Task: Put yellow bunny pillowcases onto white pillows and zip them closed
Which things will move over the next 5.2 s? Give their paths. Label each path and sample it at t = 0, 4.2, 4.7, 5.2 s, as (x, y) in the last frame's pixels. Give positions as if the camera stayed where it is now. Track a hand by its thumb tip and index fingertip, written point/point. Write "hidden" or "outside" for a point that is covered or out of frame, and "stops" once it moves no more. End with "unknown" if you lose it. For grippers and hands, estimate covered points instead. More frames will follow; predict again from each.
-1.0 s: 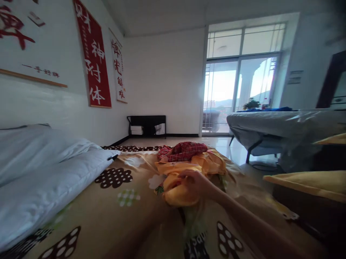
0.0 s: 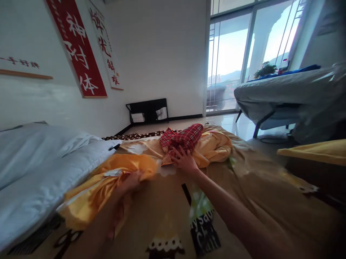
yellow bunny pillowcase: (211, 147) (233, 145) stops
red plaid cloth: (182, 138) (204, 126) stops
right hand: (178, 164)/(171, 156) (209, 180)/(212, 179) (209, 180)/(212, 180) (210, 180)/(214, 181)

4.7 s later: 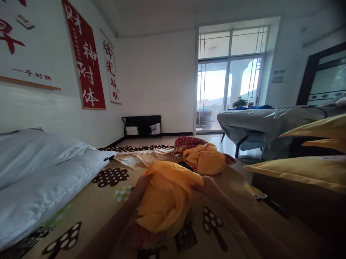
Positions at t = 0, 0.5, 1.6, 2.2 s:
right hand: (190, 186)/(194, 187) (191, 186)/(195, 189) (191, 189)/(195, 191) (203, 171)/(201, 174)

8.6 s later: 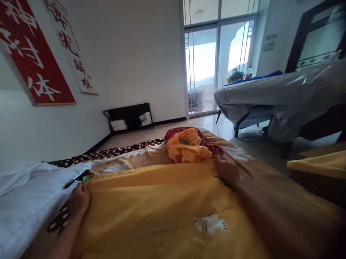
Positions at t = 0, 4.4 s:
yellow bunny pillowcase: (159, 212) (164, 242)
left hand: (86, 184)/(85, 187) (97, 204)/(96, 197)
right hand: (217, 161)/(216, 157) (208, 183)/(208, 180)

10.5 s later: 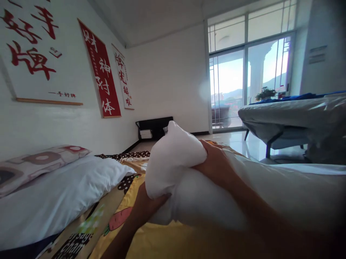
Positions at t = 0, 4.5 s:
white pillow: (227, 187) (202, 191)
left hand: (165, 196)/(160, 181) (159, 201)/(163, 195)
right hand: (189, 161)/(188, 146) (170, 195)/(160, 190)

